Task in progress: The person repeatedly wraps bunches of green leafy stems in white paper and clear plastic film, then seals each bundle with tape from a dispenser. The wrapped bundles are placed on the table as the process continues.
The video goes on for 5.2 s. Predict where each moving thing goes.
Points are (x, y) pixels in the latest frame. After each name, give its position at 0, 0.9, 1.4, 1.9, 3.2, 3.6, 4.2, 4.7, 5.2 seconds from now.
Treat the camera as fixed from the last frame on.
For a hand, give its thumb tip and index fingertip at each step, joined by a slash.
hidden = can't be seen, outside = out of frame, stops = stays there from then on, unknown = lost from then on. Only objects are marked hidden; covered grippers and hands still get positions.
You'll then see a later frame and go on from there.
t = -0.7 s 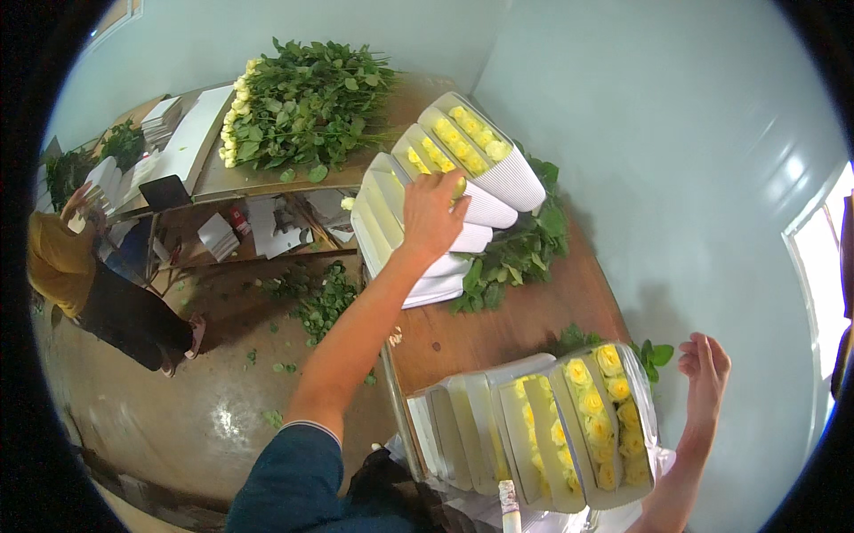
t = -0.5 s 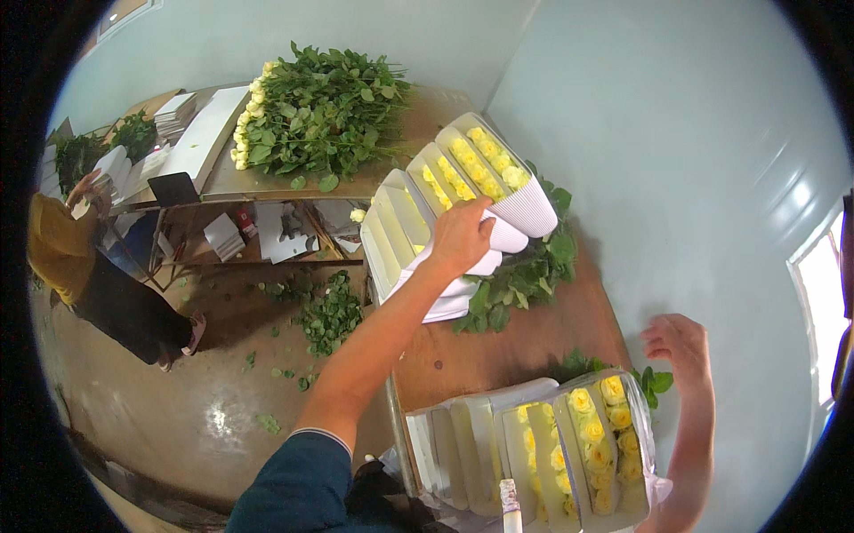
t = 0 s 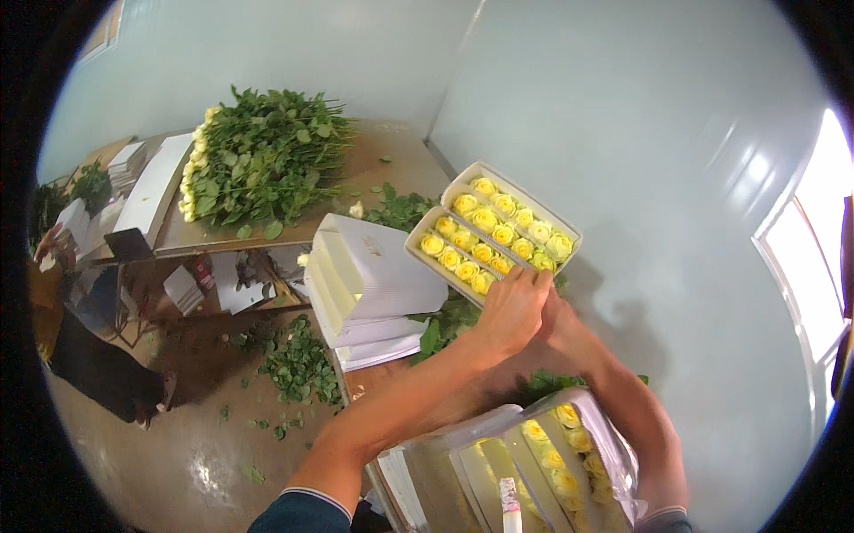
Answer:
yellow rose bunch in white corrugated paper: (495, 237) (670, 226) (757, 470) hidden outside outside outside outside outside
left hand: (541, 293)/(543, 284) (710, 416)/(748, 386) unknown
right hand: (543, 287)/(523, 294) (677, 321)/(663, 319) (717, 507)/(710, 496) unknown

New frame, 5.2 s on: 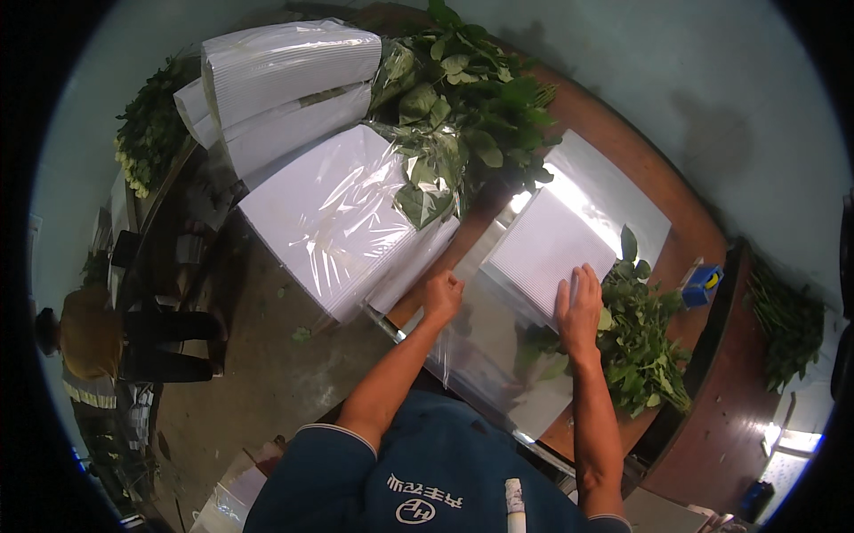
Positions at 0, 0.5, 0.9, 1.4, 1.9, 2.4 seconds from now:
clear plastic film sheet: (504, 326) (503, 333) (533, 310) (558, 314) (567, 294) (609, 265)
left hand: (461, 285)/(455, 283) (455, 322)/(453, 331) (471, 272)/(482, 276) (488, 247)/(496, 255) (555, 312)/(558, 290) (554, 313)/(557, 282)
right hand: (564, 285)/(577, 270) (564, 285)/(577, 270) (514, 353)/(535, 337) (627, 346)/(629, 344) (615, 309)/(620, 317) (636, 328)/(638, 331)

